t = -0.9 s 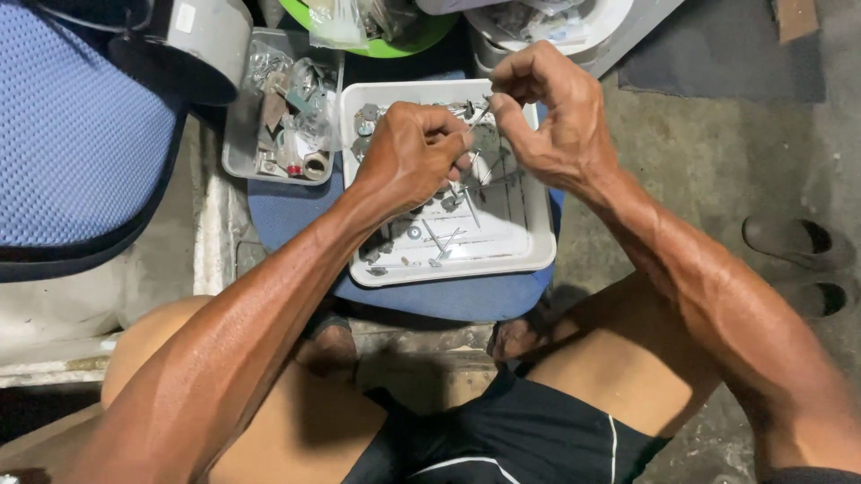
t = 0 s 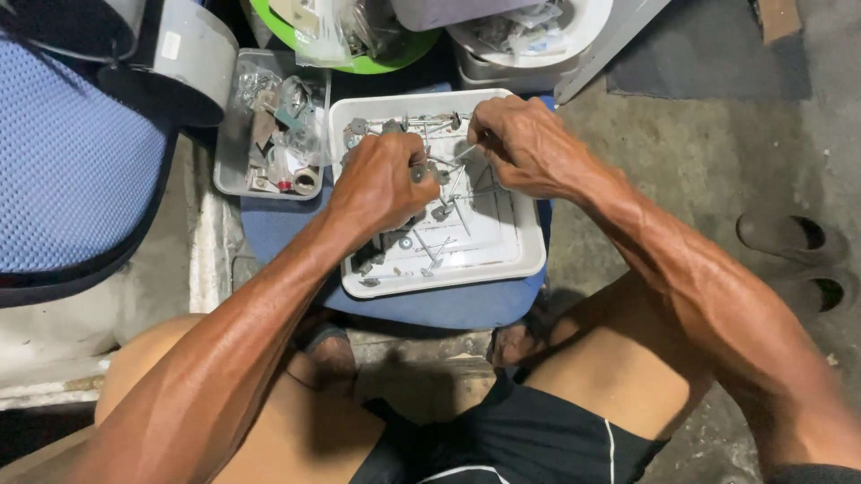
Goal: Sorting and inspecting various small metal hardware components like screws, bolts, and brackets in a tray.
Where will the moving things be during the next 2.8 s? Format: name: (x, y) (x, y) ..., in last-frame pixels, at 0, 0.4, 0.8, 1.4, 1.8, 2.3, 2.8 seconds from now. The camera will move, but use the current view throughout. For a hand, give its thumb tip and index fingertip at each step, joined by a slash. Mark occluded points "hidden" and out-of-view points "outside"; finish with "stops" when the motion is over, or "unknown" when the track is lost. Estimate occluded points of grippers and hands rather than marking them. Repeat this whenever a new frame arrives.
thin metal nail: hidden hidden hidden hidden hidden (434, 162) (452, 135)
left hand: (427, 178)/(421, 182) (434, 156)/(427, 132) (435, 149)/(426, 153) (447, 151)/(456, 151) (468, 138)/(457, 141) (407, 143)/(400, 157) (434, 147)/(433, 133)
right hand: (484, 146)/(482, 146) (468, 128)/(459, 119) (471, 144)/(472, 130) (471, 155)/(474, 145) (463, 132)/(475, 136) (454, 157)/(459, 153) (475, 127)/(476, 134)

